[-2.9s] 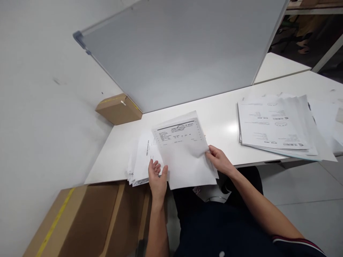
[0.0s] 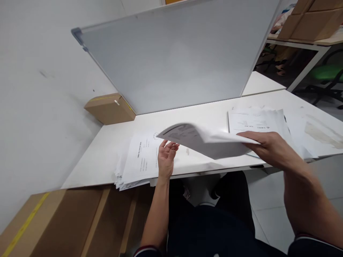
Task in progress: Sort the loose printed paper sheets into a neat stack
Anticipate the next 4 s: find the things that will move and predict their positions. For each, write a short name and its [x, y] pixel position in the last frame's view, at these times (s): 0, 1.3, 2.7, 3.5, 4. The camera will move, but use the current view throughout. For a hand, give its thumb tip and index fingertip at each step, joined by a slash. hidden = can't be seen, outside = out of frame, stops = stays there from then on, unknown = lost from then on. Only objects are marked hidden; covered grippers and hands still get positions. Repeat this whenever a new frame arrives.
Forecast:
printed invoice sheets: [206, 141] [228, 176] hidden [263, 133] [263, 133]
sheets with round stamp and title: [143, 157] [143, 157] [143, 157] [143, 157] [150, 153]
left hand: [175, 150]/[169, 139] [197, 159]/[193, 150] [195, 160]/[195, 149] [169, 175]/[164, 172] [166, 174]/[167, 172]

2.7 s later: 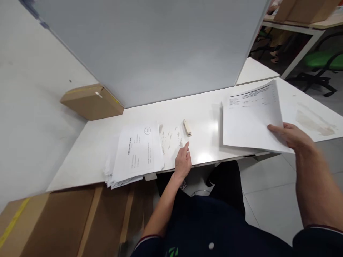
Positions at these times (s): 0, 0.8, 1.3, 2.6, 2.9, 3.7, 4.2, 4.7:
sheets with round stamp and title: [138, 151] [138, 151] [137, 152] [199, 158] [201, 158] [197, 152] [198, 131] [199, 133]
left hand: [189, 154]/[188, 143] [162, 171]/[156, 168] [158, 171]/[159, 169] [170, 152]/[177, 150] [173, 154]/[175, 155] [174, 155]/[169, 149] [169, 148]/[160, 145] [170, 148]/[169, 143]

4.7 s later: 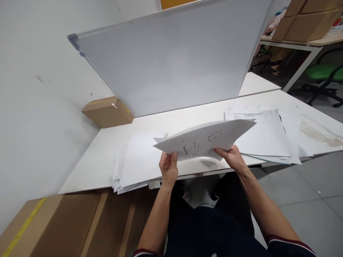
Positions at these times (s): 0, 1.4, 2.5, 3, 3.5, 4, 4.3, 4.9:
sheets with round stamp and title: [203, 140] [203, 156] [212, 155] [227, 177] [228, 172] [225, 168] [231, 160] [254, 134]
left hand: [176, 154]/[175, 150] [183, 161]/[182, 152] [176, 151]/[174, 148] [190, 152]/[187, 144] [191, 148]/[189, 140] [188, 148]/[193, 139] [189, 149]/[190, 138] [190, 171]/[193, 163]
right hand: [215, 150]/[212, 145] [242, 144]/[234, 150] [236, 152]/[238, 155] [239, 171]/[238, 178] [239, 166]/[237, 172] [237, 164]/[235, 170] [245, 158]/[244, 163] [277, 131]/[283, 131]

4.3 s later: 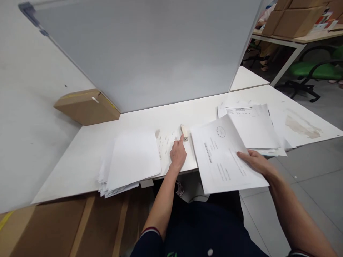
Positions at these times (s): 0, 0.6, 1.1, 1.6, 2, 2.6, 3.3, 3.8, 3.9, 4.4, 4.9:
sheets with round stamp and title: [224, 156] [239, 132] stops
paper sheet with blank back: [134, 158] [134, 158] [134, 158] [134, 158] [134, 158] [140, 148] [196, 157] [196, 158] [196, 158] [195, 158] [209, 159]
sheet with round stamp and title: hidden hidden hidden hidden hidden [121, 155] [121, 155] [133, 156] [133, 155] [133, 157] [180, 151]
left hand: [182, 146]/[183, 135] [183, 169]/[186, 160] [156, 176]/[151, 171] [158, 173]/[155, 167] [157, 172]/[155, 163] [137, 167]/[140, 172] [155, 177]/[150, 170] [152, 172]/[153, 169] [151, 172]/[153, 169] [144, 168]/[144, 172] [195, 179]/[199, 176]
right hand: [237, 154]/[236, 158] [266, 126]/[272, 126] [196, 158]/[193, 157] [193, 161]/[190, 162] [193, 161]/[191, 162] [191, 160]/[189, 161] [209, 161]/[207, 160] [208, 162]/[206, 161] [208, 162]/[205, 161] [207, 162]/[206, 161] [213, 154]/[206, 158]

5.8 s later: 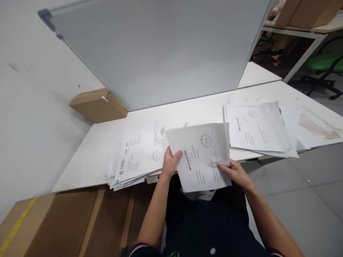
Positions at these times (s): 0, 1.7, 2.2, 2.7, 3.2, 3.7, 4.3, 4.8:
sheet with round stamp and title: [199, 157] [191, 137] [203, 144] [211, 148] [217, 170] [220, 169] [221, 164] [238, 144]
left hand: [181, 151]/[175, 142] [156, 129]/[152, 126] [182, 152]/[179, 154] [172, 142]/[172, 141] [185, 143]/[180, 137] [190, 144]/[191, 143] [188, 142]/[189, 134] [188, 151]/[189, 142]
right hand: [219, 165]/[216, 164] [221, 146]/[220, 148] [239, 134]/[243, 140] unknown

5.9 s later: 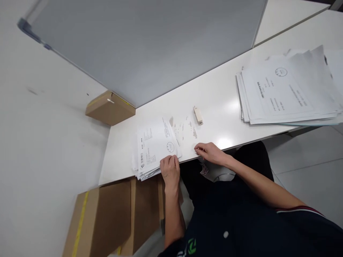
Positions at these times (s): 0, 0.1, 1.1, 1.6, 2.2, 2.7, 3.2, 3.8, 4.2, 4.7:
sheet with bank logo and stamp: [157, 145] [157, 144] [191, 139] [211, 136] [219, 123] hidden hidden hidden hidden hidden
sheet with round stamp and title: hidden hidden [157, 143] [156, 142] [200, 139] [209, 146] [192, 110] [200, 115] [195, 117] [205, 139]
left hand: [177, 158]/[177, 156] [175, 158]/[177, 157] [179, 162]/[175, 158] [166, 155]/[166, 153] [225, 164]/[228, 164] [188, 151]/[176, 143] [175, 133]/[173, 127] [180, 133]/[179, 126] [181, 132]/[178, 125] [189, 145]/[183, 137]

